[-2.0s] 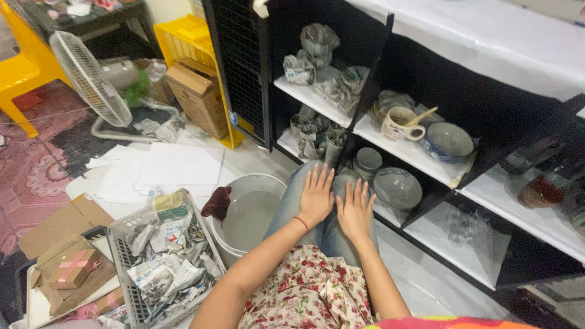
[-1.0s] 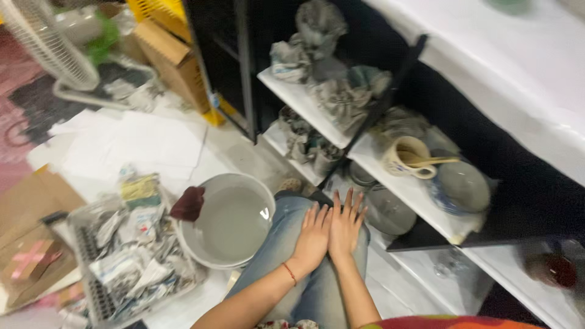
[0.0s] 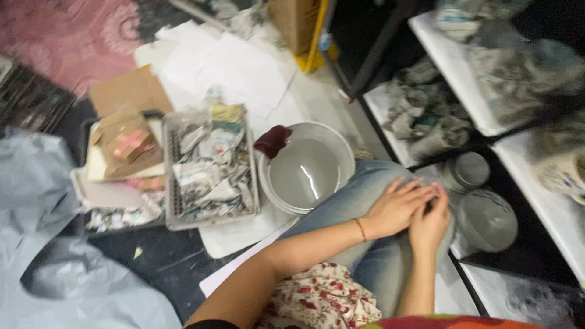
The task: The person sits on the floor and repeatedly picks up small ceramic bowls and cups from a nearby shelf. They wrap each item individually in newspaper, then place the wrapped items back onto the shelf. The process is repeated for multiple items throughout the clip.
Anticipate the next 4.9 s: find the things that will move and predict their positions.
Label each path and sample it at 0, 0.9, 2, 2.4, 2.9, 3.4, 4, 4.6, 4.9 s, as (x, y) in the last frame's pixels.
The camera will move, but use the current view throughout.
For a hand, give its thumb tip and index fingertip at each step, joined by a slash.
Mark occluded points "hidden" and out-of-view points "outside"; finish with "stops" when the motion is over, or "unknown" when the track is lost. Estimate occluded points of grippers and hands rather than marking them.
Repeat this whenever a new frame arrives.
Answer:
crumpled newspaper scrap: hidden (238, 189) (236, 183) (224, 165) (235, 177) stops
left hand: (417, 212)/(432, 194) (225, 191)/(220, 178) (210, 170)/(213, 161) (194, 171)/(181, 162) (235, 207)/(230, 201) (240, 193)/(223, 185) (288, 171)/(292, 173) (418, 172)/(429, 158) (447, 163)/(462, 147)
right hand: (422, 200)/(438, 184) (247, 191)/(239, 180) (252, 190)/(249, 183) (242, 185)/(242, 176) (248, 201)/(246, 186) (250, 204)/(245, 189) (292, 194)/(289, 171) (408, 179)/(412, 164) (441, 172)/(450, 157)

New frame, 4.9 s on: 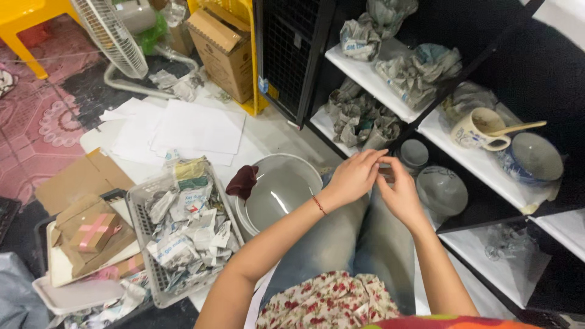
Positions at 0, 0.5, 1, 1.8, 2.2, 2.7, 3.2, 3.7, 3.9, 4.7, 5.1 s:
newspaper wrapper with blue lettering: (359, 39) (357, 39) (354, 45) (343, 186) (353, 207) (382, 238) (391, 264) (385, 256) (393, 246) (361, 244) (365, 233)
left hand: (377, 165)/(385, 148) (347, 78)/(341, 52) (344, 60)/(343, 52) (330, 180)/(334, 178) (343, 199)/(352, 196) (361, 219)/(381, 225) (381, 250)/(392, 246) (366, 232)/(396, 233) (365, 230)/(390, 221) (339, 223)/(364, 223) (337, 221)/(360, 223)
right hand: (377, 174)/(379, 159) (360, 74)/(366, 53) (350, 67)/(351, 53) (334, 217)/(338, 194) (354, 245)/(359, 228) (394, 256)/(413, 252) (423, 243)/(427, 254) (402, 287)/(411, 271) (387, 303)/(396, 288) (391, 260)/(398, 249) (404, 240)/(415, 233)

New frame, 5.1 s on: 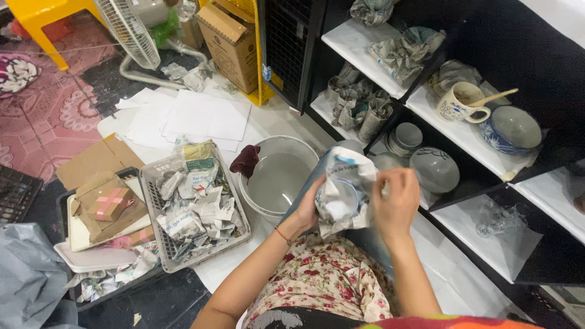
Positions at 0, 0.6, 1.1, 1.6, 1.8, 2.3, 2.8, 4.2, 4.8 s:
newspaper wrapper with blue lettering: (347, 187) (286, 201) (199, 196) (204, 224) (199, 218) (210, 185) (306, 170) (242, 226) (218, 221)
blue and white patterned cup: (337, 198) (275, 182) (212, 188) (211, 193) (210, 193) (233, 177) (326, 177) (251, 218) (215, 205)
left hand: (322, 177)/(344, 180) (256, 186)/(270, 187) (189, 221)/(183, 205) (205, 242)/(200, 230) (194, 228)/(191, 218) (198, 203)/(167, 185) (287, 192)/(293, 182) (209, 196)/(212, 185) (200, 219)/(178, 194)
right hand: (373, 178)/(381, 170) (281, 176)/(281, 163) (216, 182)/(216, 175) (217, 190)/(217, 181) (215, 191)/(216, 182) (240, 179)/(237, 168) (335, 174)/(334, 165) (248, 206)/(230, 201) (212, 199)/(200, 202)

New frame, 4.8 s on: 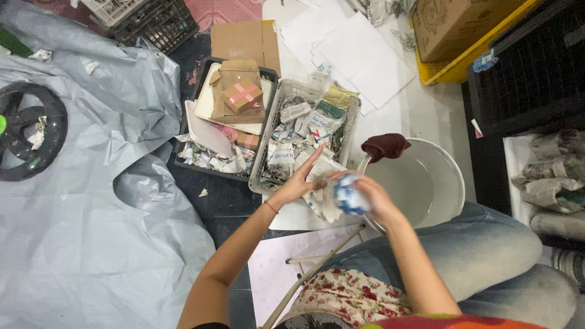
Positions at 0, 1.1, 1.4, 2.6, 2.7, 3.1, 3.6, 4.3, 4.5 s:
newspaper wrapper with blue lettering: (324, 186) (297, 144) stops
blue and white patterned cup: (350, 194) (376, 192) (489, 256) outside outside outside outside outside outside
left hand: (322, 188)/(320, 149) (365, 186)/(373, 178) (505, 260)/(519, 240) outside outside outside outside outside outside
right hand: (352, 187)/(338, 178) (398, 192)/(399, 179) (499, 293)/(545, 271) outside outside outside outside outside outside

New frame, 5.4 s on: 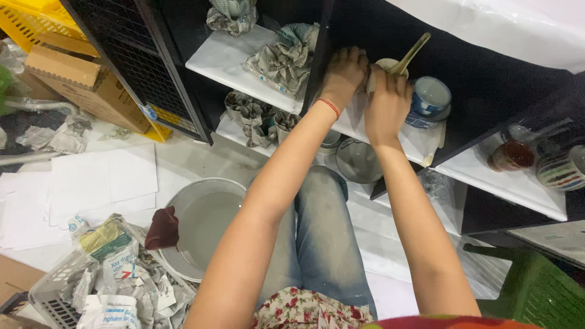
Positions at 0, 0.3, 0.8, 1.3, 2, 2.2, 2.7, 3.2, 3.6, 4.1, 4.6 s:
cream mug with wooden spoon: (388, 75) (387, 78) (390, 79) (381, 85) stops
newspaper wrapper with dense black print: (347, 62) (351, 60) (356, 67) (322, 172) (307, 201) (308, 212) (293, 204) (328, 197) (327, 192) (303, 185) (275, 199)
small white bowl: hidden hidden hidden hidden (301, 213) (303, 218) (325, 172) (327, 140) (327, 131) (321, 135) (321, 135)
left hand: (360, 68)/(361, 54) (363, 70)/(368, 47) (371, 86)/(368, 60) (294, 167)/(321, 163) (277, 197)/(300, 197) (276, 201)/(292, 202) (283, 186)/(282, 180) (314, 164)/(314, 154) (313, 162)/(312, 144) (254, 172)/(265, 160) (234, 231)/(237, 223)
right hand: (375, 91)/(376, 65) (375, 94)/(380, 55) (374, 103)/(387, 64) (327, 195)/(333, 174) (309, 224)/(315, 209) (310, 221)/(314, 211) (329, 189)/(328, 187) (323, 147)/(319, 148) (320, 142)/(314, 136) (289, 205)/(290, 197) (280, 225)/(280, 210)

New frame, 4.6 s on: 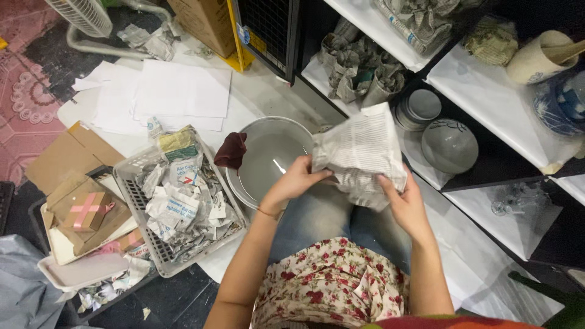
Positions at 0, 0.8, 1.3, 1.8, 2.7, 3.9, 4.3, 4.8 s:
newspaper wrapper with dense black print: (361, 155) (329, 192) (302, 188) (208, 200) (198, 224) hidden hidden hidden
left hand: (331, 172)/(332, 166) (288, 179)/(293, 181) (281, 201)/(281, 154) (238, 222)/(179, 203) (184, 221)/(189, 215) (271, 165)/(270, 154) (447, 107)/(457, 82) (474, 61)/(474, 34)
right hand: (380, 181)/(382, 166) (367, 187)/(366, 192) (317, 187)/(328, 157) (216, 217)/(212, 186) (193, 212)/(198, 203) (271, 167)/(268, 163) (469, 87)/(473, 83) (497, 41)/(501, 42)

